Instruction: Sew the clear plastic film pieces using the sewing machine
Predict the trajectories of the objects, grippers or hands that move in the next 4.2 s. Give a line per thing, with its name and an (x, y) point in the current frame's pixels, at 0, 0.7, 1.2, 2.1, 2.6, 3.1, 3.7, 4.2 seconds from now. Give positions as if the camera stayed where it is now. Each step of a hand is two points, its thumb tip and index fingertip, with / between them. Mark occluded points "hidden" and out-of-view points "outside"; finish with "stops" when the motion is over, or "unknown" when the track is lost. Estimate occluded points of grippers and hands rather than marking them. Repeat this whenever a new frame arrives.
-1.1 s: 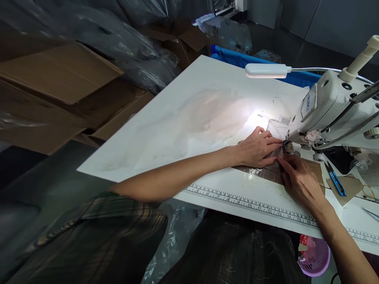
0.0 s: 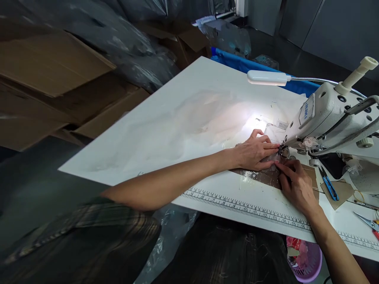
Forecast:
clear film piece: (273, 157) (274, 154) (274, 155) (275, 151) (274, 146) (274, 144) (275, 139) (276, 136)
left hand: (275, 161)/(278, 155) (275, 161)/(278, 151) (271, 167)/(269, 168) (271, 171)/(266, 171) (269, 172)/(267, 168) (270, 172)/(271, 162) (272, 170)/(274, 154) (273, 169)/(277, 151)
right hand: (282, 171)/(274, 163) (283, 171)/(274, 163) (283, 171)/(275, 162) (283, 171)/(275, 161) (282, 171)/(275, 158) (282, 169)/(276, 158) (290, 162)/(284, 161) (297, 167)/(293, 163)

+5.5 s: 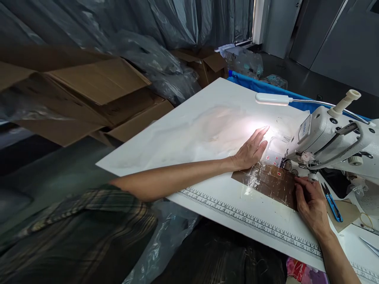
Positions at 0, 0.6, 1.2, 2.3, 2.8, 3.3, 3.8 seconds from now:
clear film piece: (277, 138) (287, 131) hidden hidden hidden hidden hidden
clear film piece: hidden hidden hidden (194, 142) (193, 151) (223, 129) (248, 149)
left hand: (265, 141)/(271, 129) (293, 126)/(288, 134) (272, 137)/(271, 137) (191, 144)/(187, 142) (190, 156)/(185, 154) (222, 132)/(220, 127) (248, 148)/(248, 152)

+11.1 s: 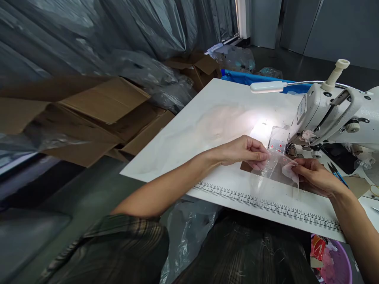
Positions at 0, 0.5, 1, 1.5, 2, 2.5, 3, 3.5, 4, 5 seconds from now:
blue thread snips: (338, 175) (338, 175) (338, 175) (338, 175) (338, 175) (338, 175) (338, 175) (297, 175) (274, 175) (269, 171)
clear film piece: (274, 169) (271, 170) (275, 163) (274, 164) (261, 159) (244, 159) (242, 156) (261, 163) (263, 168) (261, 168)
left hand: (271, 160)/(268, 160) (286, 220)/(296, 230) (273, 154)/(271, 145) (276, 152)/(263, 156) (264, 155)/(262, 146) (250, 152)/(249, 145) (250, 150)/(247, 134) (262, 162)/(261, 146) (266, 168)/(265, 149) (264, 169)/(265, 147)
right hand: (287, 165)/(285, 170) (270, 180)/(263, 183) (287, 165)/(285, 163) (287, 164)/(282, 159) (279, 172)/(269, 168) (270, 173)/(259, 167) unknown

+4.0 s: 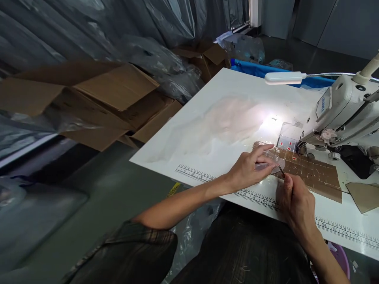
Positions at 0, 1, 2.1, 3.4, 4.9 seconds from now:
blue thread snips: (283, 174) (279, 169) (355, 187) stops
clear film piece: (271, 166) (270, 165) (277, 184) (288, 169) (286, 164)
left hand: (275, 166)/(274, 146) (273, 167)/(275, 144) (293, 172)/(304, 165) (289, 160)/(292, 161) (286, 158)/(285, 160)
right hand: (286, 179)/(278, 178) (280, 169)/(275, 180) (289, 185)/(289, 195) (297, 167)/(296, 172) (298, 175)/(285, 169)

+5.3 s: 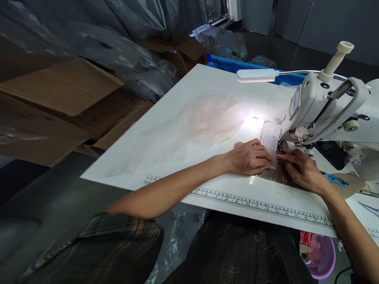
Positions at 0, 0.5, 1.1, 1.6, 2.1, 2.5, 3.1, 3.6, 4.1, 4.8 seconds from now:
clear film piece: (271, 158) (271, 160) (270, 160) (269, 162) (269, 161) (269, 160) (272, 153) (272, 153) (273, 152) (273, 150)
left hand: (269, 165)/(267, 168) (267, 166)/(267, 167) (268, 165)/(266, 166) (269, 171)/(270, 155) (268, 170)/(268, 155) (271, 167)/(269, 155) (274, 153)/(275, 147) (272, 155)/(276, 147) (272, 155)/(277, 148) (268, 166)/(268, 166)
right hand: (286, 164)/(274, 158) (284, 165)/(273, 157) (283, 170)/(271, 165) (283, 171)/(271, 166) (283, 171)/(271, 166) (282, 171)/(270, 166) (284, 166)/(273, 160) stops

